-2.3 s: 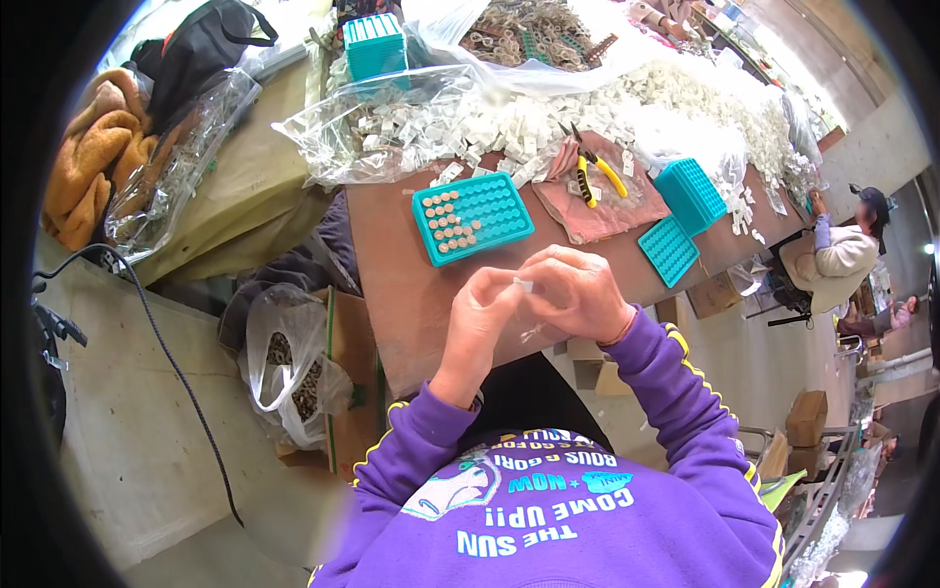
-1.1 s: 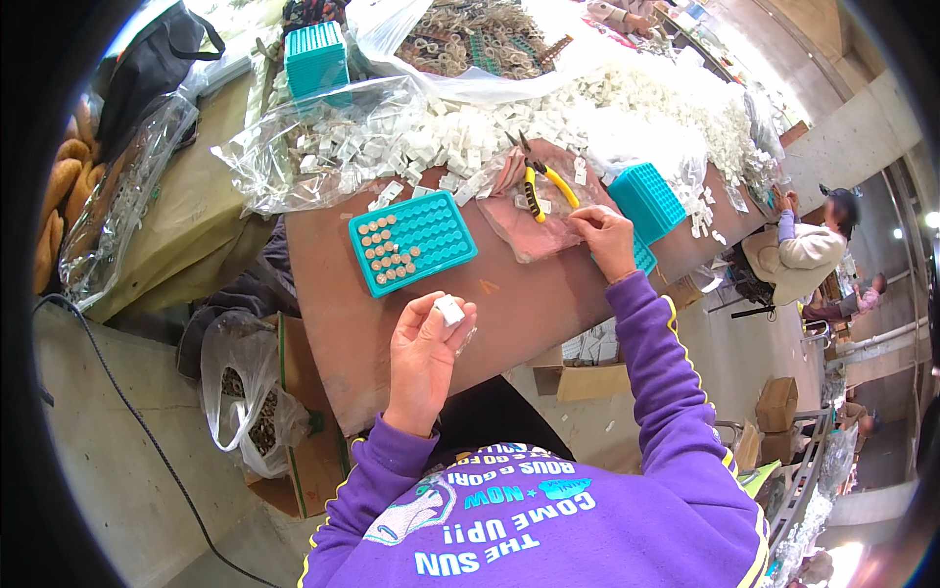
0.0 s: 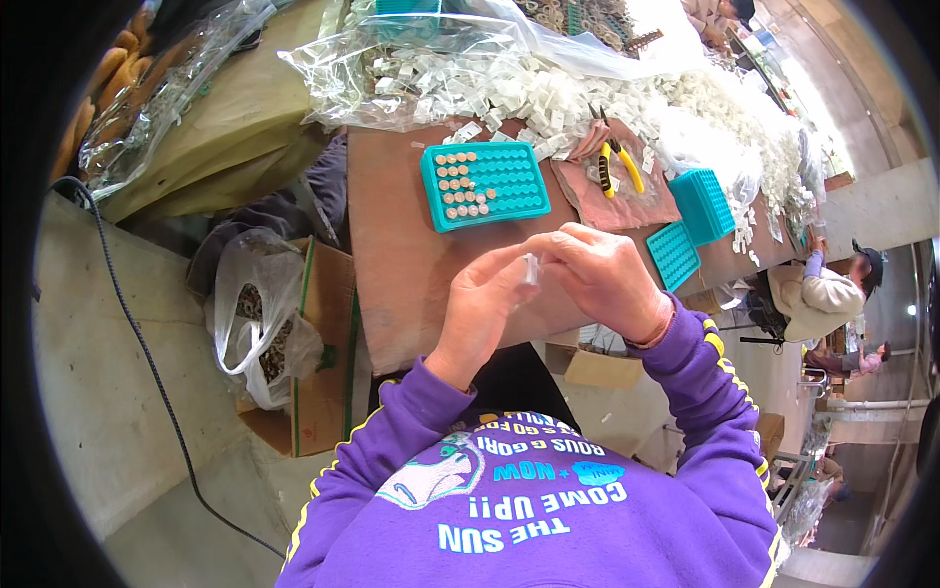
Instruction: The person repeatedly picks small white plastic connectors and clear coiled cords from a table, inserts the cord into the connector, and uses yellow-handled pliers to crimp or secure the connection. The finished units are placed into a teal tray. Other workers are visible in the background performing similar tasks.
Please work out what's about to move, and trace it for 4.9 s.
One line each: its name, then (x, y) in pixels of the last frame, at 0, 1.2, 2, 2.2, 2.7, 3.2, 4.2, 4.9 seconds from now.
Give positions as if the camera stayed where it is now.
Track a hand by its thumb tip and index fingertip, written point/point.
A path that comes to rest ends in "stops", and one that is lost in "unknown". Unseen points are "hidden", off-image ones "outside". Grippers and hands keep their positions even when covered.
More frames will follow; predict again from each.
green circuit board with coiled cords: hidden hidden hidden hidden hidden hidden (656, 2) (618, 190)
left hand: (513, 260)/(526, 245) (512, 260)/(532, 250) (472, 137)/(441, 121) (464, 140)/(444, 126) (457, 138)/(442, 128) (466, 292)/(463, 280) (487, 307)/(488, 299) (474, 284)/(476, 274)
right hand: (549, 269)/(536, 251) (545, 272)/(541, 260) (583, 301)/(583, 290) (594, 291)/(593, 284) (624, 173)/(624, 169) (576, 9)/(574, 8) outside (630, 205)/(616, 161)

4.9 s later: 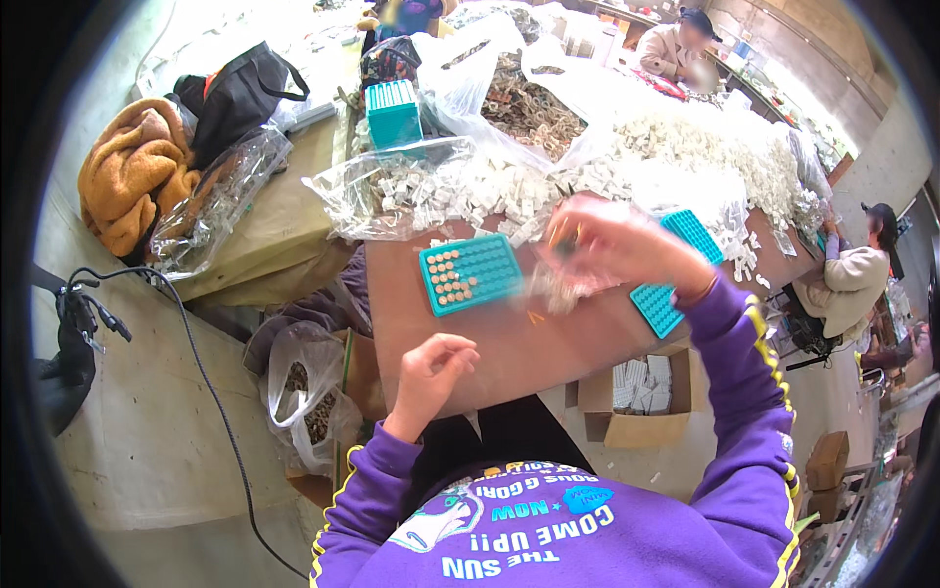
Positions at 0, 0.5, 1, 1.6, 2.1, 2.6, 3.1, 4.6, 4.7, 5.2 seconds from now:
yellow-handled pliers: (579, 221) (579, 221) (584, 205) (661, 257) (633, 375) (625, 449) (634, 363) (563, 324) stops
green circuit board with coiled cords: (560, 257) (506, 360) (506, 360) (506, 360) (513, 356) (512, 340) (519, 343) (501, 329) stops
left hand: (468, 354)/(470, 346) (440, 353)/(440, 344) (446, 361)/(447, 351) (532, 351)/(540, 333) (501, 360)/(497, 346) (507, 343)/(511, 320) (513, 341)/(518, 321) (505, 332)/(497, 319) (505, 333)/(496, 320) (495, 327)/(493, 310)
right hand: (571, 267)/(553, 234) (540, 284)/(537, 272) (584, 211)/(588, 188) (676, 255)/(655, 238) (644, 358)/(619, 356) (623, 450)/(607, 450) (624, 387)/(625, 366) (588, 330)/(575, 313) stops

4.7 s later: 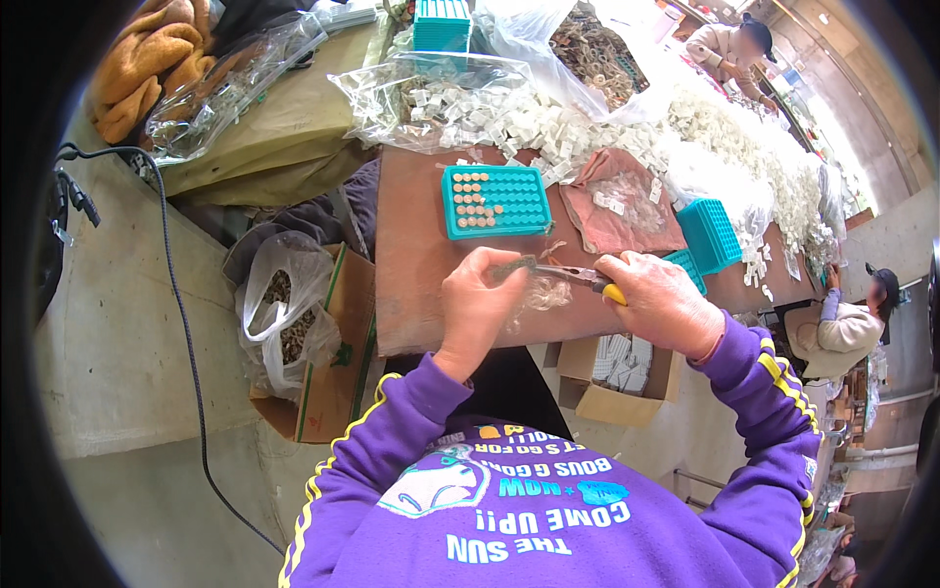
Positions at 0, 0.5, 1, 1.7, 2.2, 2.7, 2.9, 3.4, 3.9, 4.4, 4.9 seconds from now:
yellow-handled pliers: (592, 279) (593, 275) (603, 258) (595, 264) (583, 279) (582, 283) (584, 296) (630, 273) (566, 343) (571, 323) (556, 335)
green circuit board with coiled cords: (517, 269) (519, 266) (514, 264) (512, 258) (524, 265) (519, 267) (518, 279) (472, 264) (516, 288) stops
left hand: (519, 273)/(512, 258) (514, 264)/(513, 246) (505, 260)/(506, 245) (507, 257)/(502, 245) (510, 257)/(516, 250) (503, 256)/(517, 249) (498, 255)/(514, 254) (457, 259)/(455, 255) (494, 295)/(507, 284) (499, 290)/(511, 278) (501, 295)/(504, 266)
right hand: (612, 295)/(602, 272) (613, 288)/(604, 268) (632, 273)/(615, 249) (619, 276)/(614, 255) (606, 298)/(595, 272) (599, 304)/(589, 275) (590, 313)/(572, 285) (648, 284)/(642, 265) (560, 365)/(562, 330) (566, 344)/(572, 307) (541, 358)/(550, 325)

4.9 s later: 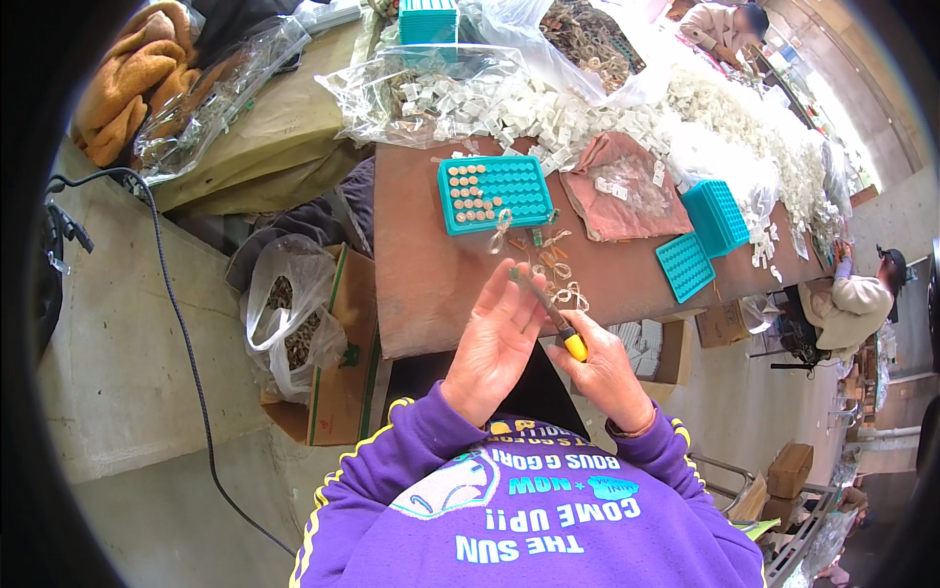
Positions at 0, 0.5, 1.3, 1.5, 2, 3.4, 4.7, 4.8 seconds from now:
yellow-handled pliers: (562, 328) (560, 334) (558, 335) (556, 337) (552, 342) (584, 378) (591, 409) (591, 409)
green circuit board with coiled cords: (517, 275) (523, 282) (521, 289) (522, 291) (520, 294) (518, 270) hidden hidden
left hand: (504, 290)/(506, 260) (508, 289)/(520, 271) (503, 289)/(508, 275) (504, 290)/(509, 277) (503, 289)/(508, 276) (504, 277)/(503, 258) (538, 18)/(531, 16) (534, 9)/(529, 8)
right hand: (549, 352)/(557, 318) (547, 362)/(553, 328) (545, 358)/(554, 324) (542, 363)/(551, 329) (535, 368)/(543, 332) (580, 413)/(571, 380) (580, 411)/(574, 397) (580, 410)/(574, 397)

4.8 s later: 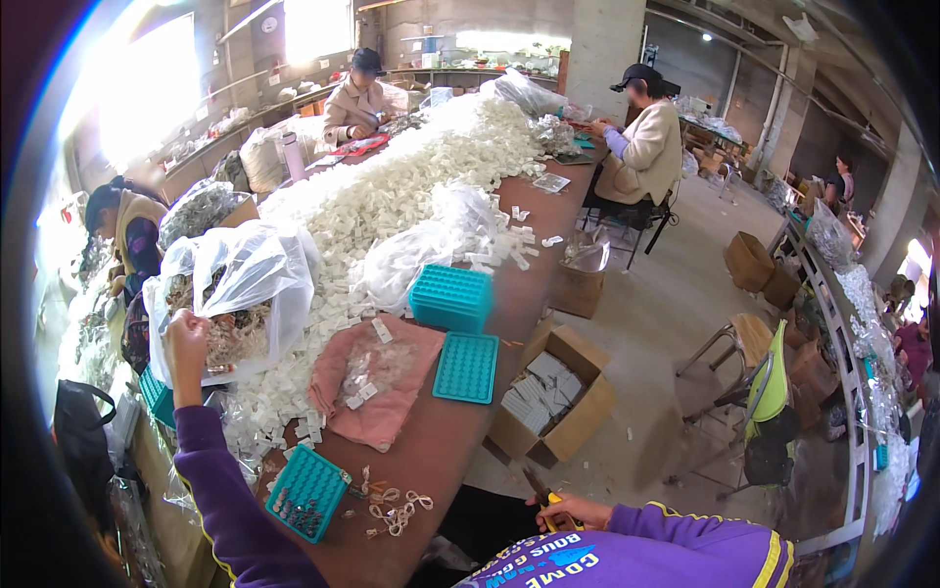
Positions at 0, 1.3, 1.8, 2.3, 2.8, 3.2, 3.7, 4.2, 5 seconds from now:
yellow-handled pliers: (546, 500) (556, 501) (503, 443) (442, 480) (445, 468) (466, 476) (474, 494) (456, 512) (485, 469)
orange-backed circuit board with coiled cords: hidden (289, 355) (423, 467) (406, 500) (425, 509) (430, 509) (420, 512) (425, 532) (389, 512)
left hand: (201, 321)/(199, 323) (252, 368)/(257, 355) (395, 476)/(404, 458) (381, 506)/(392, 482) (410, 512)/(411, 497) (402, 510)/(404, 505) (394, 526)/(398, 509) (430, 546)/(412, 521) (385, 527)/(375, 514)
right hand: (538, 513)/(528, 505) (543, 508)/(532, 497) (492, 464)/(475, 441) (431, 502)/(416, 479) (438, 496)/(429, 481) (457, 505)/(449, 492) (464, 523)/(453, 510) (449, 539)/(439, 530) (484, 501)/(468, 483)

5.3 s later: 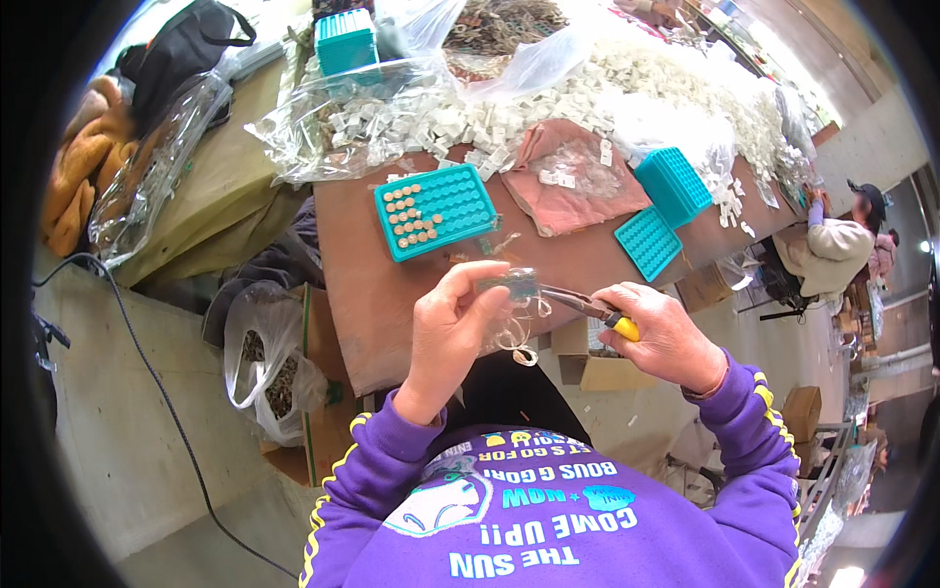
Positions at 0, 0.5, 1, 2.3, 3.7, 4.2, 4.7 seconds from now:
yellow-handled pliers: (604, 313) (580, 307) (580, 289) (577, 239) (571, 270) (586, 253) (586, 317)
orange-backed circuit board with coiled cords: (513, 290) (491, 305) (494, 289) (488, 253) (498, 260) (465, 267) (487, 265)
left hand: (502, 291)/(503, 267) (505, 312)/(508, 280) (498, 293)/(491, 274) (481, 256)/(478, 240) (478, 250)/(498, 244) (443, 243)/(455, 239) (461, 273)/(467, 272)
right hand: (603, 336)/(599, 302) (590, 327)/(576, 293) (590, 305)/(578, 276) (601, 252)/(590, 230) (586, 287)/(571, 262) (609, 267)/(596, 244) (575, 344)/(571, 310)

